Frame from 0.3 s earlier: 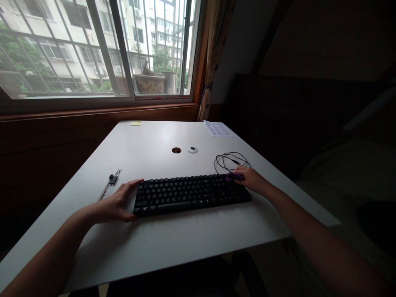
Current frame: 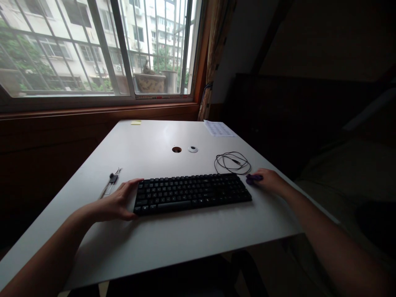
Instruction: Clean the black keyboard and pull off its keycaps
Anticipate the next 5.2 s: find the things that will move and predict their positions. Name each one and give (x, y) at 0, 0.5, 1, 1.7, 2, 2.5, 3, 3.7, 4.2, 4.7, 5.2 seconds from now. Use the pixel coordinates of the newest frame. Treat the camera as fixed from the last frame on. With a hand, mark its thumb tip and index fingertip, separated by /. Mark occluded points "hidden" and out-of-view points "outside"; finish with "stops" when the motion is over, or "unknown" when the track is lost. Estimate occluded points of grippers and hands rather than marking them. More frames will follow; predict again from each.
purple cleaning cloth: (254, 178) (194, 173) (146, 190) (198, 184) (224, 184) (259, 182) (200, 178) (153, 193) (169, 192) (191, 188) (203, 188)
right hand: (252, 180)/(252, 178) (191, 176)/(192, 176) (147, 194)/(145, 194) (199, 187)/(200, 189) (225, 187)/(224, 188) (257, 185)/(260, 186) (198, 182)/(199, 182) (155, 198)/(156, 197) (171, 196)/(172, 196) (193, 193)/(194, 195) (204, 192)/(205, 193)

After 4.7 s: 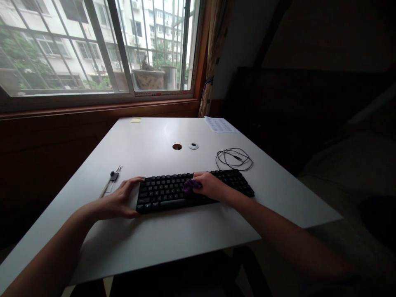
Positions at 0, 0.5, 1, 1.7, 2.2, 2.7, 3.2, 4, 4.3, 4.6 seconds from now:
purple cleaning cloth: (191, 186) (204, 185) (209, 183) (234, 183) (246, 184) (268, 184) (212, 177) (160, 198) (173, 197) (205, 192)
right hand: (193, 191)/(195, 192) (204, 189)/(206, 190) (209, 189)/(211, 190) (235, 187)/(235, 188) (246, 187)/(250, 189) (265, 186)/(271, 188) (209, 180)/(212, 182) (161, 201)/(161, 200) (177, 200)/(177, 200) (207, 195)/(209, 197)

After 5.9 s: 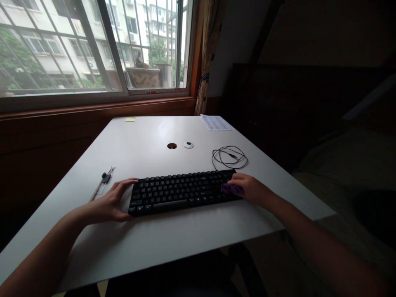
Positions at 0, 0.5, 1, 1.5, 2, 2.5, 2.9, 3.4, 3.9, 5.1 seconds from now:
purple cleaning cloth: (231, 189) (243, 188) (265, 184) (171, 196) (138, 211) (176, 206) (203, 206) (231, 200) (234, 191) (249, 193)
right hand: (231, 192)/(227, 190) (242, 190)/(240, 190) (261, 184)/(265, 187) (171, 199)/(169, 195) (142, 214)/(141, 211) (181, 207)/(176, 207) (203, 207)/(200, 205) (231, 201)/(231, 205) (232, 192)/(234, 196) (249, 195)/(249, 197)

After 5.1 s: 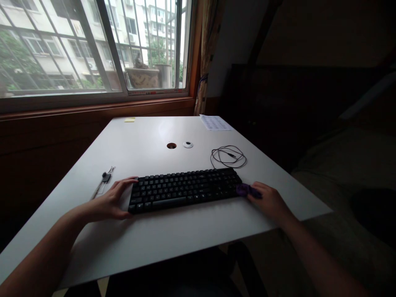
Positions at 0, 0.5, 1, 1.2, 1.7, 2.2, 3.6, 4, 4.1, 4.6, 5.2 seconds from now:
purple cleaning cloth: (247, 191) (258, 184) (246, 175) (242, 170) (196, 166) (133, 174) (90, 165) (98, 168) (99, 167) (103, 168) (103, 168)
left hand: (128, 212)/(137, 182) (128, 212)/(137, 182) (128, 212)/(137, 182) (129, 212)/(137, 181) (131, 211)/(138, 179) (133, 188)/(136, 177) (91, 168)/(86, 166) (103, 172)/(94, 164) (105, 172)/(95, 163) (97, 172)/(95, 170) (107, 184)/(104, 179)
right hand: (247, 193)/(247, 195) (258, 186)/(261, 189) (245, 177)/(248, 180) (240, 172)/(242, 170) (197, 169)/(200, 169) (148, 180)/(150, 174) (188, 182)/(184, 173) (188, 183)/(183, 173) stops

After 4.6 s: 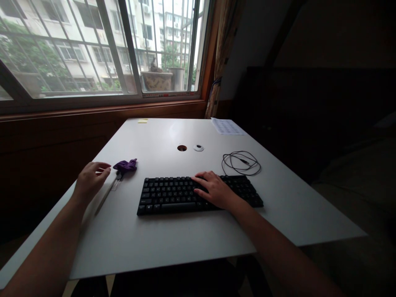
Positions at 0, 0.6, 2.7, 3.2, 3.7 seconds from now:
black and metal keycap puller: (119, 176) (118, 177) (106, 169) (114, 170) (122, 172)
left hand: (112, 169)/(111, 168) (120, 181)/(118, 177) (98, 163)/(97, 155) unknown

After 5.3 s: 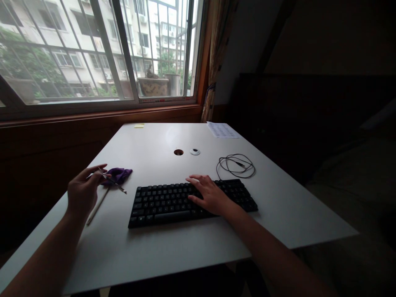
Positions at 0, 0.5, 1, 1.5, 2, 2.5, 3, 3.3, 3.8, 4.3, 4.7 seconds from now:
black and metal keycap puller: (112, 181) (118, 177) (137, 176) (141, 167) (140, 175) (139, 176) (140, 176) stops
left hand: (104, 171)/(105, 166) (106, 170)/(109, 165) (130, 175)/(130, 187) (134, 176)/(137, 177) (133, 188)/(136, 184) (136, 191)/(136, 191) (136, 191)/(136, 192) (136, 191)/(136, 192) (137, 191)/(136, 192) (136, 191)/(139, 190) (137, 191)/(139, 190)
right hand: (191, 198)/(186, 183) (192, 195)/(187, 179) (160, 200)/(157, 176) (135, 158)/(138, 171) (128, 174)/(138, 181) (133, 184)/(137, 182) (133, 182)/(136, 182) (134, 181)/(136, 181) (134, 182)/(136, 183) stops

